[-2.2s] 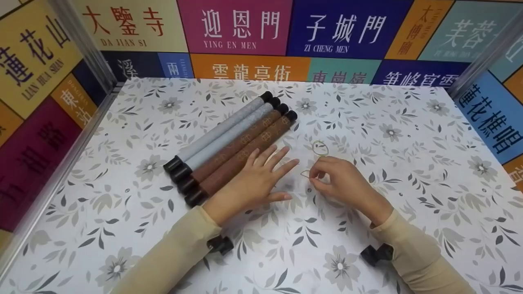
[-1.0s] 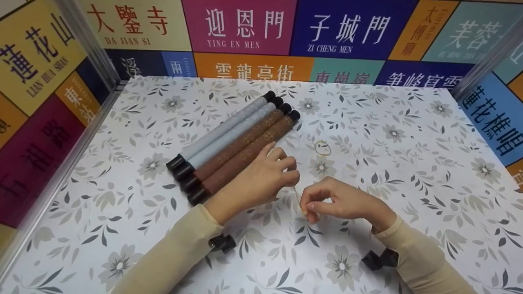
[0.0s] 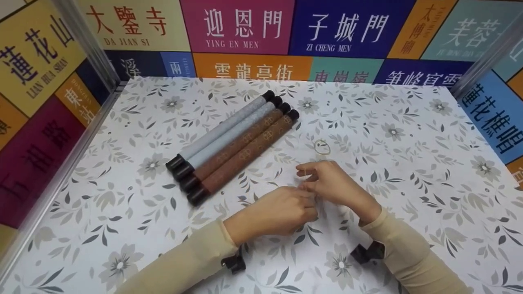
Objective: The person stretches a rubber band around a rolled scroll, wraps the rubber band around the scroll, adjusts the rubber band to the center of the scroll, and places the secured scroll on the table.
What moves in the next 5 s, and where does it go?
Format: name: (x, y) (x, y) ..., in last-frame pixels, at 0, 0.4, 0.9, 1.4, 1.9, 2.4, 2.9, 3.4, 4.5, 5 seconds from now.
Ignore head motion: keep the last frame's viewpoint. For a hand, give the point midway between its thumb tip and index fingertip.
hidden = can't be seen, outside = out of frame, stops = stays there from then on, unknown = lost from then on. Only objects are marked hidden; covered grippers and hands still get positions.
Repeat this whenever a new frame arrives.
tan rubber band: (315, 193) (307, 191) (297, 189) (288, 198) (290, 198) (303, 187) (302, 189) (297, 189) (306, 186) (308, 184)
left hand: (310, 212) (305, 202) (298, 189) (285, 178) (289, 177) (299, 191) (300, 188) (296, 183) (244, 155) (245, 159)
right hand: (304, 172) (306, 177) (306, 192) (297, 218) (296, 222) (309, 185) (304, 190) (302, 192) (303, 184) (305, 182)

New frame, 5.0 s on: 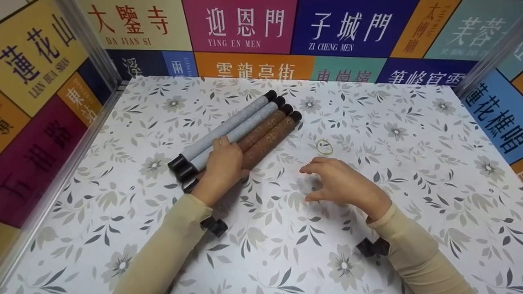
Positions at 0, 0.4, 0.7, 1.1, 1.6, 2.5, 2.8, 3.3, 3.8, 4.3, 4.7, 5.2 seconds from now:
brown rolled scroll: (247, 151) (252, 160) (256, 164) (259, 163) (267, 161) (268, 160) (269, 159) (271, 162) (274, 165) (275, 165) (276, 164) (277, 161)
tan rubber band: (311, 185) (314, 182) (315, 179) (319, 175) (332, 160) (344, 147) (349, 141) (344, 142) (341, 153) (344, 153) (343, 150) (345, 143)
left hand: (247, 159) (248, 164) (253, 168) (261, 165) (265, 162) (264, 157) (268, 157) (269, 160) (271, 162) (276, 162) stops
right hand: (308, 182) (310, 179) (311, 178) (316, 172) (330, 158) (338, 146) (340, 139) (335, 140) (333, 150) (334, 150) (336, 144) (340, 136)

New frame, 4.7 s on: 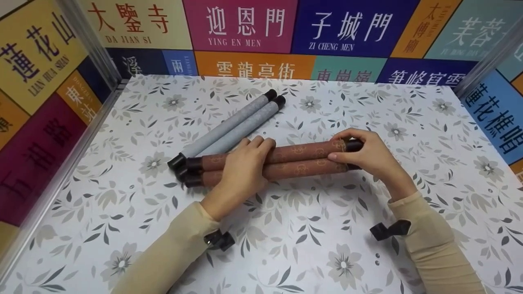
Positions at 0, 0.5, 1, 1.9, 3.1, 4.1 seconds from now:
brown rolled scroll: (275, 163) (277, 160) (276, 155) (277, 160) (279, 172) (281, 174)
tan rubber band: (343, 149) (345, 143) (343, 131) (345, 139) (349, 164) (353, 173)
left hand: (277, 161) (276, 158) (275, 154) (275, 158) (281, 171) (282, 169)
right hand: (335, 144) (340, 136) (344, 124) (343, 127) (340, 140) (346, 160)

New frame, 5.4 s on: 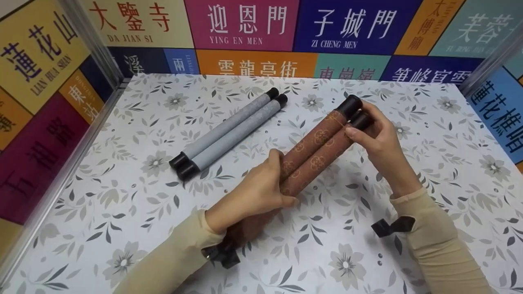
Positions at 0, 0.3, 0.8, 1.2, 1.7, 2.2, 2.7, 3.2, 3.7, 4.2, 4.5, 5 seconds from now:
brown rolled scroll: (298, 168) (301, 179) (304, 182) (302, 182) (295, 179) (292, 176) (290, 177) (294, 179) (289, 177) (292, 177) (295, 180) (294, 184)
tan rubber band: (342, 119) (333, 122) (326, 122) (325, 125) (322, 126) (321, 127) (315, 130) (309, 132) (302, 131) (308, 130) stops
left hand: (296, 176) (307, 180) (314, 181) (311, 176) (305, 170) (302, 169) (301, 170) (303, 172) (300, 169) (303, 170) (304, 173) (305, 176)
right hand: (353, 112) (349, 110) (347, 109) (346, 115) (341, 136) (358, 141) (345, 137) (334, 136) (337, 117) (342, 117) (349, 114) (337, 123)

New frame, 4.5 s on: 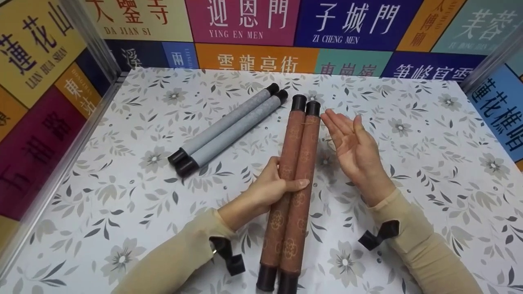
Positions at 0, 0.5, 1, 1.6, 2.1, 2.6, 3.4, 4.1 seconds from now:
brown rolled scroll: (295, 177) (294, 181) (298, 184) (300, 185) (301, 187) (305, 194) (304, 197) (300, 190)
tan rubber band: (312, 124) (312, 128) (319, 131) (325, 135) (328, 138) (339, 135) (341, 137) (333, 128)
left hand: (305, 170) (305, 173) (310, 176) (313, 181) (314, 183) (319, 193) (317, 195) (311, 187)
right hand: (351, 110) (338, 120) (344, 118) (343, 119) (340, 119) (334, 110) (331, 127) (335, 111)

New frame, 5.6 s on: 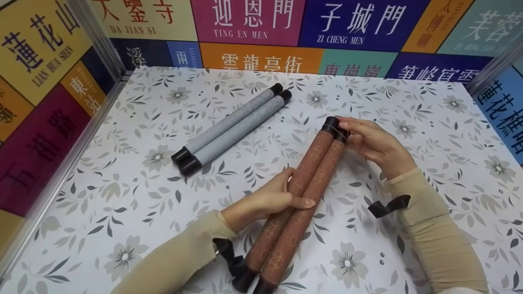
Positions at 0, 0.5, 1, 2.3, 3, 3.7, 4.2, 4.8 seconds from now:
brown rolled scroll: (303, 192) (302, 195) (304, 196) (307, 203) (304, 193) (298, 180) (299, 180) (293, 172)
tan rubber band: (336, 131) (337, 134) (338, 137) (349, 148) (337, 130) (320, 110) (314, 109) (315, 105)
left hand: (315, 188) (315, 190) (317, 195) (321, 202) (317, 190) (311, 174) (311, 172) (305, 164)
right hand: (341, 119) (334, 122) (332, 130) (339, 144) (332, 113) (331, 91) (324, 108) (327, 112)

